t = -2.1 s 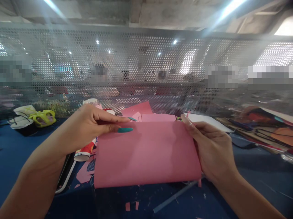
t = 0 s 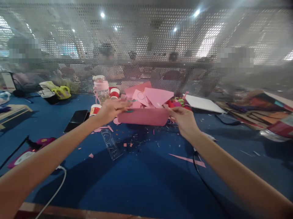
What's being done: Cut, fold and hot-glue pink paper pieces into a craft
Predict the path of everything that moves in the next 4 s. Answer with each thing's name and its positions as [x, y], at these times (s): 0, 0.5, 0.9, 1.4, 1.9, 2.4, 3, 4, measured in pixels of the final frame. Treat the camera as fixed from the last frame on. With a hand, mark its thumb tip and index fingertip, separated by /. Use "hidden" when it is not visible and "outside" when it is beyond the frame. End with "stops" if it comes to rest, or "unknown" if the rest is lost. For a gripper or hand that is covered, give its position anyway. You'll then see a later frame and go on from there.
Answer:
folded pink paper sheet: [143, 116] [139, 138] stops
left hand: [126, 110]/[132, 105] [118, 150]/[129, 144] [118, 149]/[130, 145] [121, 152]/[131, 144] [125, 150]/[138, 147] [126, 150]/[137, 144] [132, 141]/[140, 135] [136, 147]/[138, 128]
right hand: [165, 110]/[168, 112] [163, 149]/[164, 149] [162, 150]/[163, 154] [161, 155]/[159, 156] [162, 153]/[152, 148] [141, 141]/[140, 140] [141, 137]/[140, 138] [140, 138]/[138, 125]

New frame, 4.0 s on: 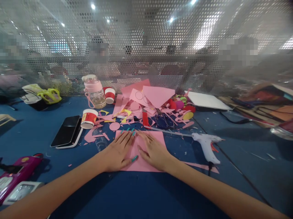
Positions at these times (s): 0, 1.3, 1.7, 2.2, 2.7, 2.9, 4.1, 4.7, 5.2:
folded pink paper sheet: [139, 151] [140, 152] [141, 151] [140, 153] [138, 151] [137, 151] [138, 146] [141, 151] [127, 151]
clear plastic ruler: [101, 145] [101, 145] [101, 145] [101, 145] [101, 145] [101, 145] [131, 147] [134, 152] [126, 152]
left hand: [135, 159]/[137, 135] [143, 166]/[139, 135] [129, 164]/[124, 133] [122, 171]/[116, 138] [104, 169]/[113, 151] [86, 157]/[103, 150] [121, 179]/[138, 177] [130, 138]/[122, 124] [113, 133]/[113, 125]
right hand: [139, 148]/[136, 132] [140, 149]/[140, 130] [150, 147]/[151, 131] [155, 145]/[156, 133] [149, 174]/[142, 144] [149, 175]/[141, 150] [149, 179]/[137, 169] [163, 136]/[159, 130] [167, 133]/[161, 134]

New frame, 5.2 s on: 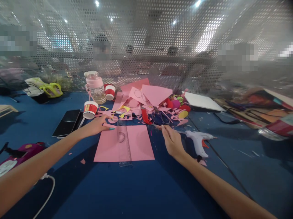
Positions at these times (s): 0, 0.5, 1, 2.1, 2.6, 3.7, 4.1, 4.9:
folded pink paper sheet: [125, 144] [126, 144] [126, 143] [125, 143] [125, 144] [133, 137] [134, 120] [134, 115]
clear plastic ruler: [124, 145] [128, 145] [140, 147] [111, 129] [94, 140] stops
left hand: [112, 126]/[112, 120] [131, 151]/[130, 130] [145, 154]/[143, 132] [124, 126]/[124, 117] [132, 139]/[132, 122] [120, 107]/[125, 94] [109, 91]/[112, 88] [105, 92]/[107, 89]
right hand: [162, 128]/[157, 129] [150, 142]/[146, 129] [150, 139]/[146, 128] [153, 136]/[149, 126] [156, 132]/[151, 127] [155, 136]/[152, 131] [166, 99]/[165, 103] [173, 99]/[172, 99]

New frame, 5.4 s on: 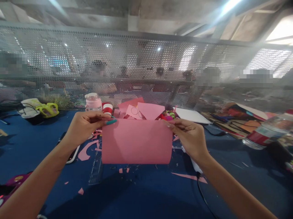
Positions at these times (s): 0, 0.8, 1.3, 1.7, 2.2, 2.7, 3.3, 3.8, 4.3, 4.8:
folded pink paper sheet: [137, 142] [136, 141] [136, 141] [136, 142] [134, 142] [134, 142] [133, 143] [134, 147] [134, 171] [135, 171]
left hand: [110, 122]/[110, 118] [108, 120]/[110, 118] [108, 120]/[110, 118] [109, 120]/[110, 118] [109, 120]/[111, 117] [109, 120]/[111, 118] [111, 124]/[113, 120] [108, 153]/[112, 152] [106, 196]/[117, 179] [110, 188]/[123, 179]
right hand: [165, 123]/[165, 122] [164, 124]/[164, 122] [164, 124]/[164, 122] [163, 124]/[164, 123] [164, 124]/[164, 122] [163, 123]/[163, 122] [157, 126]/[161, 129] [164, 149]/[167, 152] [161, 184]/[163, 185] [157, 182]/[159, 187]

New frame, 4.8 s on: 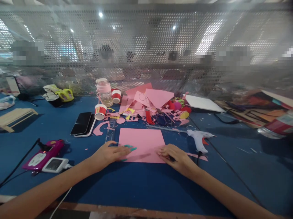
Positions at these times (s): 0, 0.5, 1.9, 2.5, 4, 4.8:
right hand: [161, 155]/[162, 158] [160, 158]/[144, 156] [144, 144]/[140, 131] [140, 139]/[138, 127] [144, 138]/[146, 119] [150, 137]/[157, 119]

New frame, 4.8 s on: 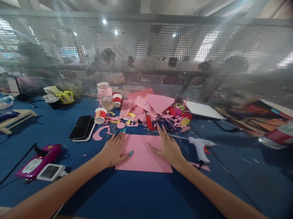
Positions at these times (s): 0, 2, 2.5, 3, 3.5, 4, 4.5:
clear plastic ruler: [110, 134] [110, 134] [110, 134] [110, 134] [110, 134] [104, 146] [110, 142]
patterned pencil: hidden hidden hidden hidden [171, 116] [151, 139] [163, 135]
large triangular pink paper offcut: [159, 103] hidden hidden hidden [153, 107] stops
left hand: [131, 153]/[127, 133] [135, 107]/[135, 104] unknown

